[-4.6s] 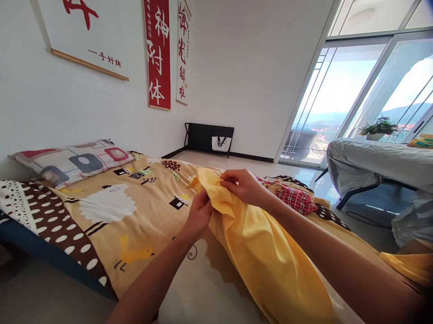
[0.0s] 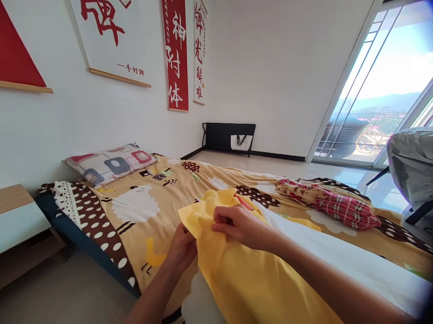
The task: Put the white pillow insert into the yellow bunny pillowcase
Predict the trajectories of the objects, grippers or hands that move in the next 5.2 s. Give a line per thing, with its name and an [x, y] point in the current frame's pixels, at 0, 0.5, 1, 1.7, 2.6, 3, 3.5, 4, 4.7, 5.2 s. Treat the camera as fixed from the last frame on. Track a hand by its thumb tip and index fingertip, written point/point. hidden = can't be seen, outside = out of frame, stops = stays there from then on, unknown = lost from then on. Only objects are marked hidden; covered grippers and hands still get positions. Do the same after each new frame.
yellow bunny pillowcase: [247, 270] [256, 271] [249, 270] [249, 264] [236, 269] [243, 261] [249, 288] [233, 276] [212, 209] [213, 223]
white pillow insert: [362, 265] [362, 265] [362, 265] [362, 265] [362, 265] [362, 265] [362, 265] outside outside hidden
left hand: [202, 229]/[204, 222] [208, 230]/[209, 216] [210, 232]/[207, 222] [203, 202]/[207, 198] [216, 225]/[214, 221] [209, 211]/[206, 210] [184, 259]/[185, 255] [202, 238]/[205, 235] [207, 238]/[205, 226] [240, 194]/[239, 186]
right hand: [213, 227]/[225, 229] [213, 215]/[207, 218] [207, 217]/[209, 220] [243, 224]/[247, 233] [270, 267]/[258, 255] outside outside [308, 231]/[321, 251] [377, 273]/[413, 289] [362, 269]/[358, 229]

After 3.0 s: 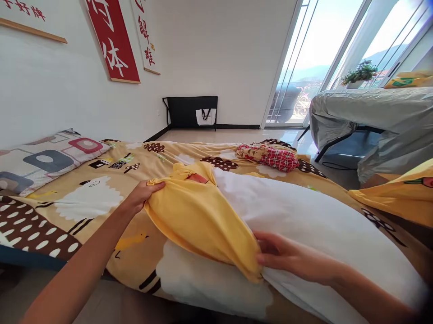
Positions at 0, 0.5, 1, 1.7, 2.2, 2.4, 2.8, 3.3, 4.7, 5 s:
yellow bunny pillowcase: [200, 216] [207, 234] [199, 230] [176, 183] [170, 193] [170, 198] [176, 199] [176, 176] [202, 175] [212, 180]
white pillow insert: [318, 234] [318, 234] [283, 229] [310, 211] [312, 210] [337, 212] [321, 206] [334, 208] [349, 206] [349, 206]
left hand: [168, 184]/[166, 184] [150, 233]/[153, 230] [163, 210]/[170, 207] [173, 209]/[171, 200] [192, 161]/[191, 154] [191, 161]/[193, 159] [173, 171]/[175, 158] [228, 147]/[228, 147] [276, 191]/[277, 185] [161, 165]/[138, 140]
right hand: [255, 260]/[242, 252] [264, 242]/[271, 249] [253, 180]/[262, 192] [282, 192]/[299, 195] [274, 192]/[274, 166] [240, 171]/[242, 149] [211, 182]/[203, 163] [211, 190]/[209, 182] [224, 143]/[217, 139] [224, 139]/[231, 148]

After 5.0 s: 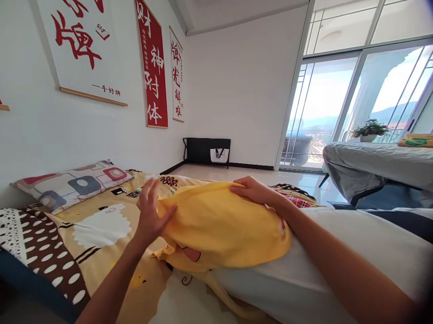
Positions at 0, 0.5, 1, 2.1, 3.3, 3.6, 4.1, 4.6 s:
yellow bunny pillowcase: [216, 225] [219, 230] [226, 235] [211, 239] [200, 237] [205, 242] [208, 241] [210, 238]
left hand: [175, 204]/[163, 182] [170, 182]/[167, 190] [181, 195]/[176, 205] [179, 202]/[182, 201] [163, 199]/[158, 206] [177, 204]/[179, 199] [159, 206]/[160, 202] [175, 208]/[168, 205]
right hand: [229, 189]/[236, 196] [246, 190]/[259, 202] [276, 196]/[286, 207] [207, 196]/[202, 203] [186, 192]/[199, 201] [186, 194]/[194, 203] [209, 209]/[222, 211] [228, 192]/[242, 202]

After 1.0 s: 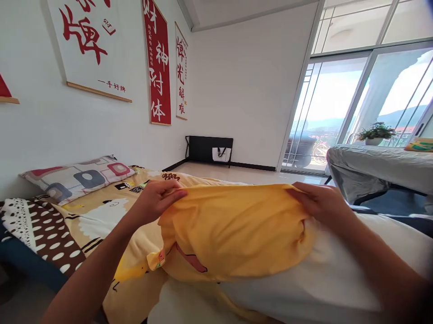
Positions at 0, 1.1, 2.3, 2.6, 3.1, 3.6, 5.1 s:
yellow bunny pillowcase: [230, 229] [215, 233] [204, 230] [210, 235] [213, 235] [215, 232] [203, 229]
left hand: [188, 190]/[182, 199] [184, 197]/[187, 196] [169, 194]/[164, 200] [183, 198]/[184, 194] [166, 200]/[167, 196] [181, 202]/[174, 199] unknown
right hand: [280, 194]/[289, 205] [212, 192]/[207, 199] [192, 187]/[204, 196] [192, 189]/[199, 198] [214, 204]/[226, 207] [233, 189]/[246, 198] [187, 182]/[192, 186]

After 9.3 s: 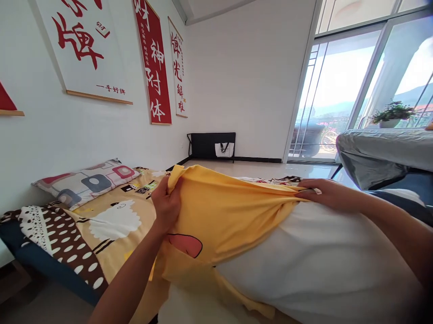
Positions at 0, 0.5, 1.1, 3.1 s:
yellow bunny pillowcase: [213, 216] [198, 218] [195, 201] hidden
white pillow insert: [315, 261] [315, 261] [315, 261] [291, 218]
left hand: [179, 177]/[173, 191] [153, 173]/[150, 183] [167, 168]/[165, 172] unknown
right hand: [294, 192]/[304, 198] [311, 182]/[320, 184] [317, 167]/[315, 167] [235, 222]/[238, 219]

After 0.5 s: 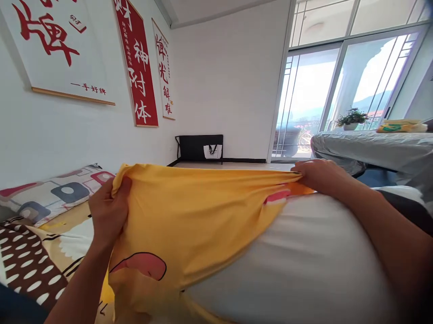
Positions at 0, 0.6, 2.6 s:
yellow bunny pillowcase: [183, 225] [180, 206] hidden
white pillow insert: [298, 261] [298, 261] [272, 218]
left hand: [131, 179]/[129, 191] [149, 173]/[148, 177] unknown
right hand: [290, 180]/[297, 182] [295, 166]/[293, 166] [223, 224]/[226, 220]

